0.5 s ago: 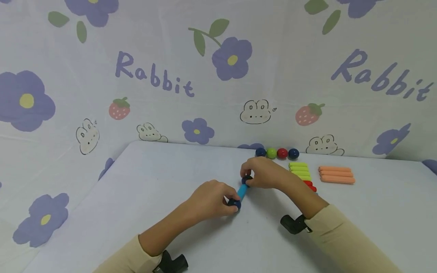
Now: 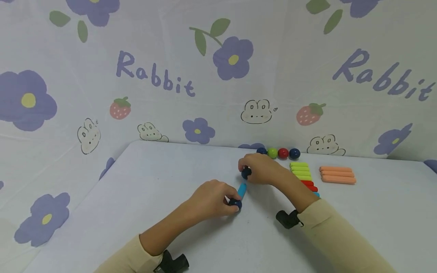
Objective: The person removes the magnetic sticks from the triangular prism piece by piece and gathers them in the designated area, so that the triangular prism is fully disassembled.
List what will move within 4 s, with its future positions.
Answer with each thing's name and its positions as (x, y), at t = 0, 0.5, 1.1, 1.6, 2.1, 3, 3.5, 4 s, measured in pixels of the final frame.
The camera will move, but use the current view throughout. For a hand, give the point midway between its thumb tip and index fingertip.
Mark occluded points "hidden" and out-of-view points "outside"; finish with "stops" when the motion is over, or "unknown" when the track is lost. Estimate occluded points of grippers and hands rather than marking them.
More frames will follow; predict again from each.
dark blue magnetic ball: (247, 173) (248, 159) (248, 152) stops
light blue magnetic stick: (242, 191) (241, 191) (241, 191) (242, 191) (245, 199) (277, 210) (306, 213) (310, 209)
right hand: (245, 172) (248, 157) (250, 150) (247, 152) (245, 190) (275, 204) (303, 206) (308, 203)

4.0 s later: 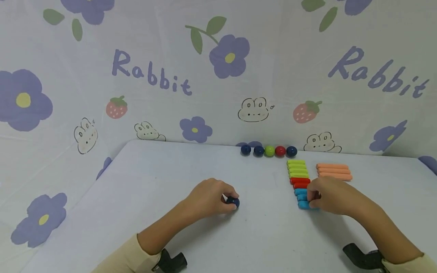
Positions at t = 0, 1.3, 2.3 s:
dark blue magnetic ball: (234, 203) (233, 203) (233, 192)
left hand: (238, 197) (238, 197) (237, 186)

